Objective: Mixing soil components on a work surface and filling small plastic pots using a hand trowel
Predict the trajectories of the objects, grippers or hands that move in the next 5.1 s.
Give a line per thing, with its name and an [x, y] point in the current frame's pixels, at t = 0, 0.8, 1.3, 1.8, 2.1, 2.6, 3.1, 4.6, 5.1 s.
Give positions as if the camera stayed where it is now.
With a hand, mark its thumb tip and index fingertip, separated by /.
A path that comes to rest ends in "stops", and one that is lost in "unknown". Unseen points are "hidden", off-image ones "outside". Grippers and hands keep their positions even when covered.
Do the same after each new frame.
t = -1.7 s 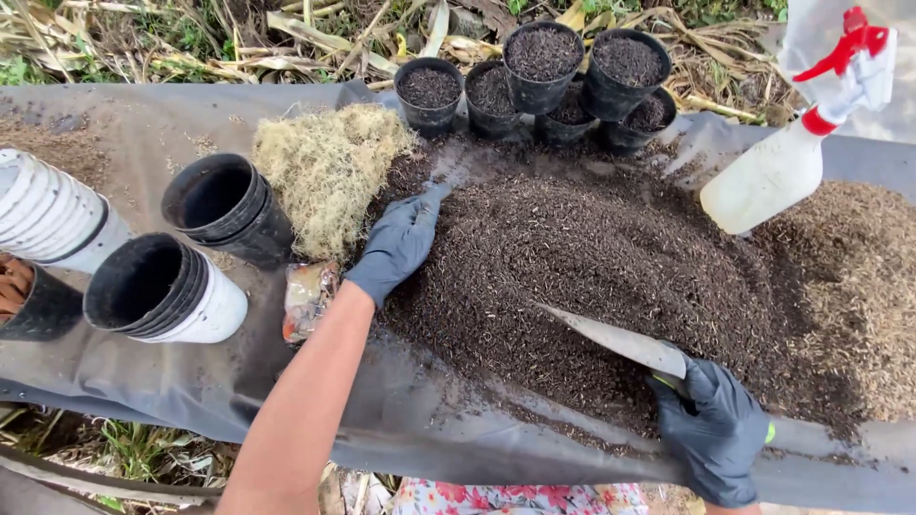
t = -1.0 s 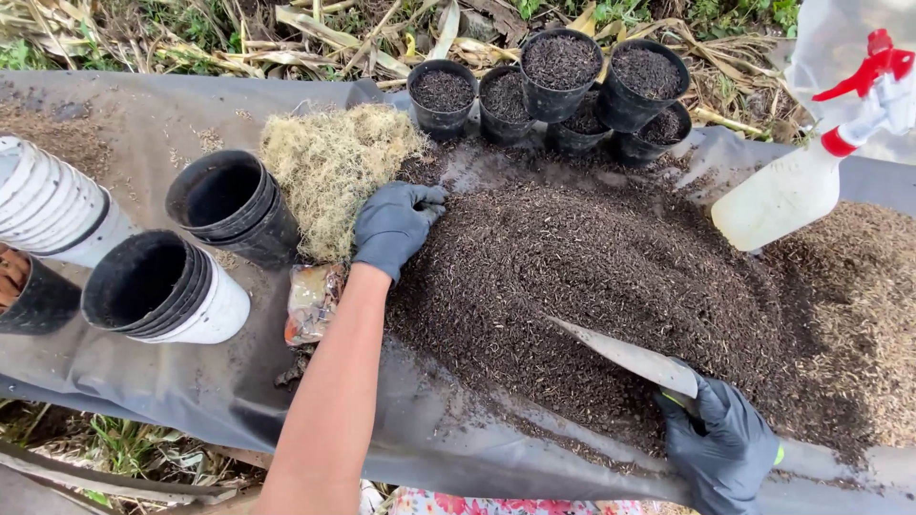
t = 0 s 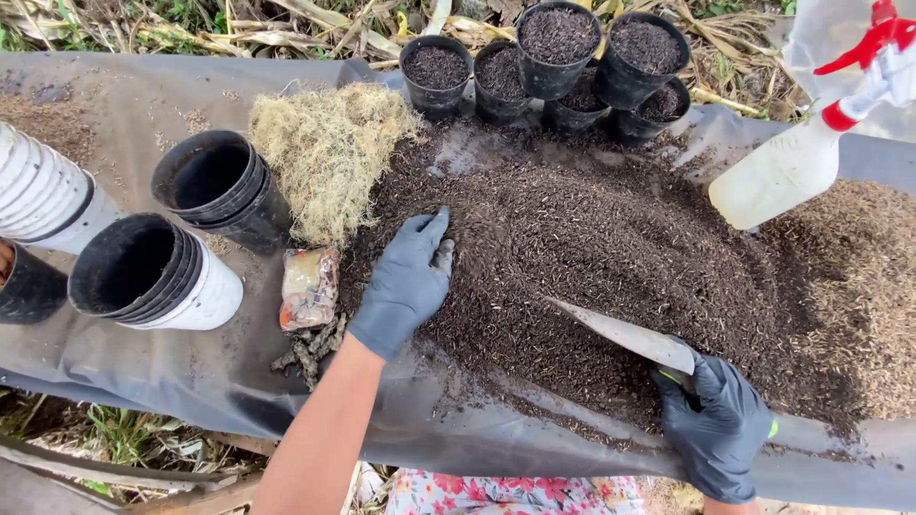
metal hand trowel with green handle: [651, 346] [590, 343] [655, 323] [606, 352] [636, 260] [586, 276] [775, 309] [613, 207] [711, 278]
left hand: [437, 225]/[444, 209] [465, 201]/[480, 175] [464, 195]/[481, 174] [454, 190]/[475, 168] [448, 181]/[469, 162] [521, 257]/[524, 195] [481, 239]/[497, 187] [452, 183]/[461, 154] [431, 181]/[442, 157]
right hand: [661, 363]/[680, 350] [646, 352]/[629, 320] [695, 361]/[698, 336] [690, 368]/[643, 328] [686, 304]/[679, 279] [643, 322]/[630, 272] [804, 348]/[801, 353] [663, 236]/[665, 221] [742, 318]/[741, 312]

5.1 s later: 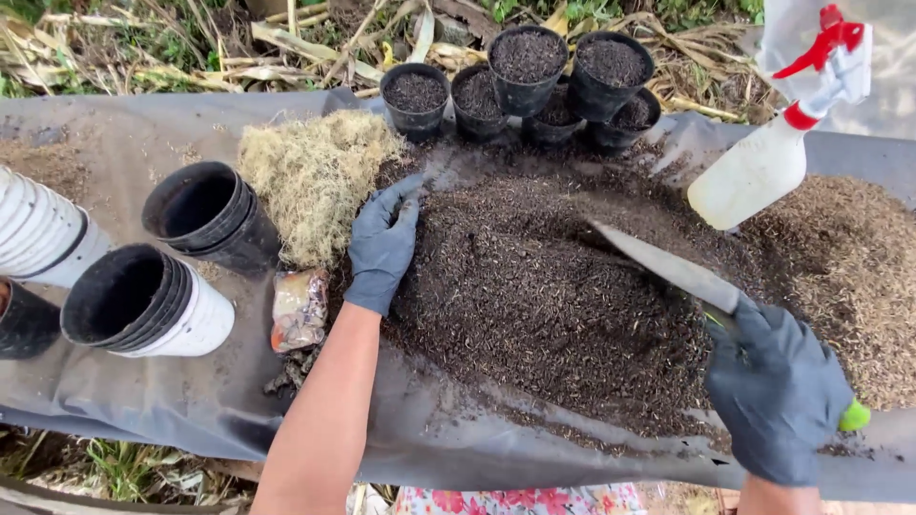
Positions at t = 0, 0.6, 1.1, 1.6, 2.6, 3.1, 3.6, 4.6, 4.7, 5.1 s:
metal hand trowel with green handle: [694, 282] [620, 293] [554, 371] [554, 360] [648, 427] [591, 339] [592, 252] [630, 307] [640, 296] [513, 224]
left hand: [416, 203]/[425, 179] [409, 217]/[423, 192] [422, 219]/[438, 196] [413, 202]/[434, 194] [418, 210]/[439, 201] [403, 198]/[422, 164] [463, 221]/[461, 180] [415, 207]/[411, 181] [423, 210]/[430, 191] [409, 186]/[416, 175]
right hand: [728, 319]/[726, 313] [673, 336]/[647, 325] [588, 395]/[596, 369] [583, 385]/[596, 358] [695, 462]/[680, 411] [661, 339]/[624, 312] [637, 273]/[635, 249] [668, 336]/[663, 306] [661, 319]/[668, 306] [559, 226]/[573, 226]

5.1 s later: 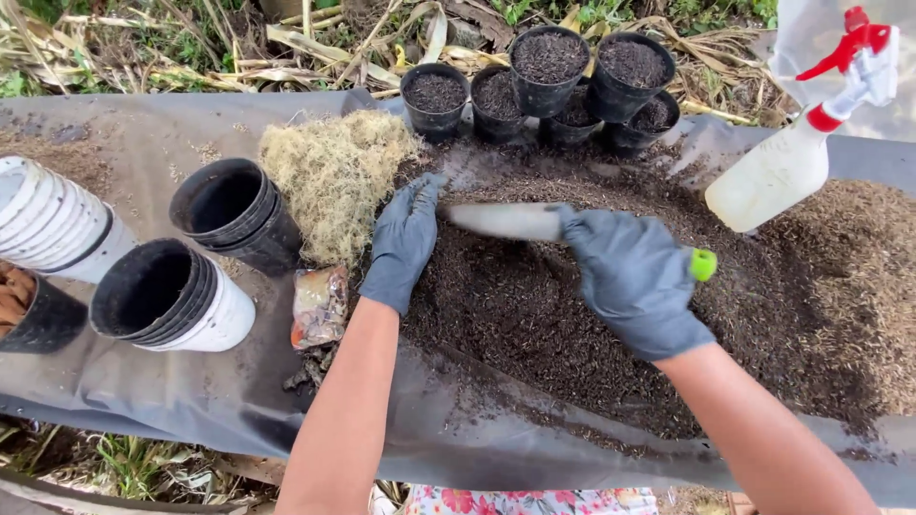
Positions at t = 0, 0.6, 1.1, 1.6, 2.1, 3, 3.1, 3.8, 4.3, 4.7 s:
metal hand trowel with green handle: [537, 222] [717, 203] [627, 202] [670, 265] [692, 292] [606, 327] [607, 298] [605, 181] [704, 192] [649, 208]
left hand: [432, 183]/[437, 172] [478, 212]/[467, 174] [474, 204]/[470, 166] [516, 259]/[507, 213] [450, 218]/[463, 182] [455, 208]/[458, 188] [458, 209]/[462, 186] [469, 193]/[459, 176] [446, 202]/[448, 184] [461, 212]/[467, 185]
right hand: [583, 223]/[596, 223] [742, 232]/[749, 228] [689, 235]/[666, 203] [698, 284]/[716, 295] [718, 321]/[741, 330] [645, 341]/[659, 354] [641, 314]/[650, 321] [636, 215]/[639, 194] [734, 211]/[733, 219] [681, 237]/[669, 218]

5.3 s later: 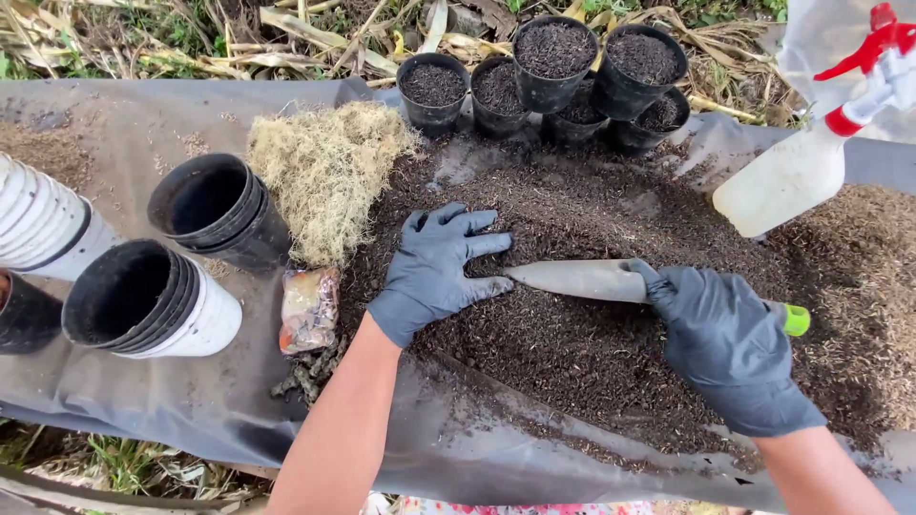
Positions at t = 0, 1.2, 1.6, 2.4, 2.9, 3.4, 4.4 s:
metal hand trowel with green handle: [608, 280] [704, 301] [590, 379] [821, 306] [730, 292] stops
left hand: [506, 285]/[510, 243] [470, 222]/[483, 199] [429, 205]/[449, 187] [420, 232]/[404, 198] [474, 266]/[453, 200] [335, 256]/[339, 257] [450, 201]/[460, 179]
right hand: [698, 300]/[662, 273] [760, 322]/[752, 345] [663, 394]/[636, 377] [825, 354]/[849, 324] [756, 329]/[756, 326] [737, 352]/[737, 308] [737, 327]/[732, 334]

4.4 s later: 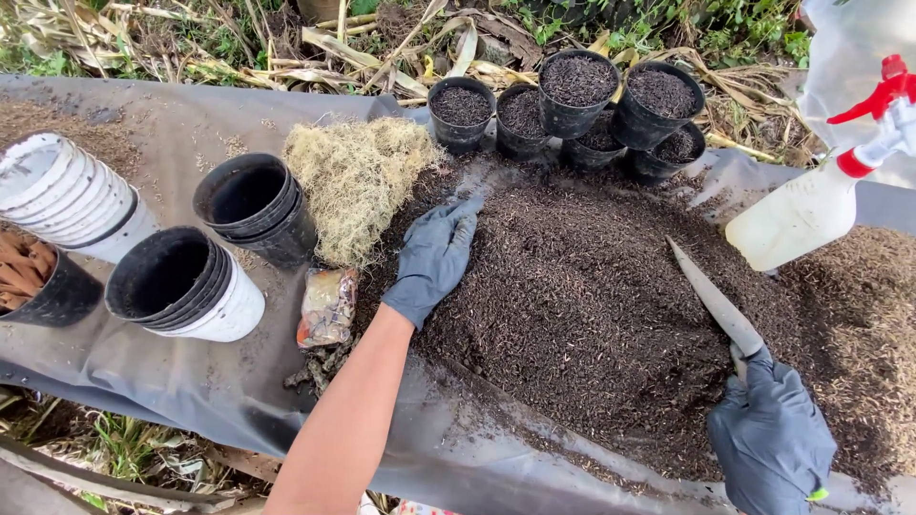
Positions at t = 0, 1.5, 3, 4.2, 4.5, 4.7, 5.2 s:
metal hand trowel with green handle: [734, 325] [721, 353] [659, 200] [753, 266] [669, 208] [635, 218] [648, 275]
left hand: [470, 215]/[481, 196] [464, 218]/[459, 187] [470, 217]/[476, 190] [488, 230]/[504, 213] stops
right hand: [745, 359]/[741, 367] [777, 383]/[779, 368] [695, 221]/[694, 221] [794, 299]/[784, 315] [703, 247]/[692, 234] [682, 249]/[665, 233] [707, 303]/[691, 290]

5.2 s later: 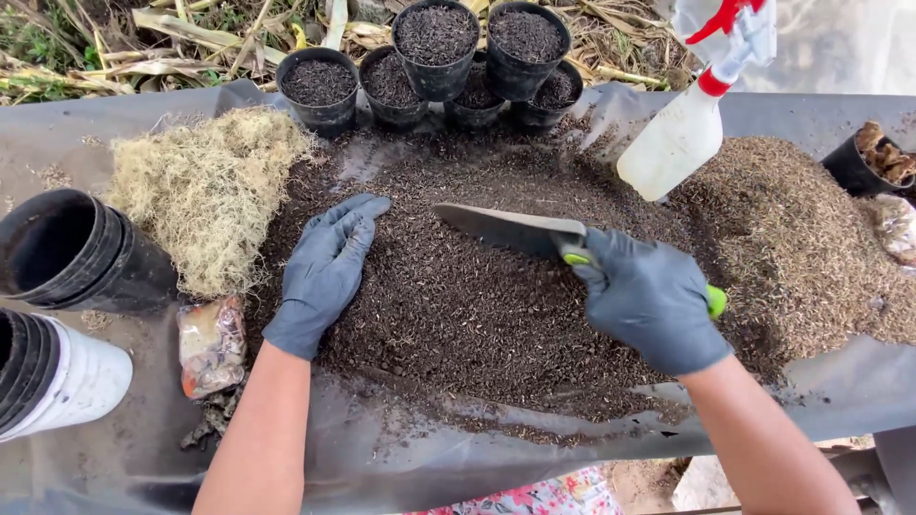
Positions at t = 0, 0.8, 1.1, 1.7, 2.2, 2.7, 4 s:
metal hand trowel with green handle: [544, 233] [582, 394] [557, 292] [591, 280] [625, 281] [700, 281] [555, 248]
left hand: [370, 224]/[385, 200] [301, 201]/[334, 189] [315, 237]/[326, 203] [369, 267]/[408, 229] [449, 219]/[424, 202] [356, 278]/[385, 266] [408, 229]/[414, 201]
right hand: [601, 251]/[586, 239] [656, 416]/[612, 378] [601, 307]/[592, 298] [614, 299]/[617, 293] [638, 304]/[651, 282] [698, 307]/[712, 323] [638, 210]/[576, 199]

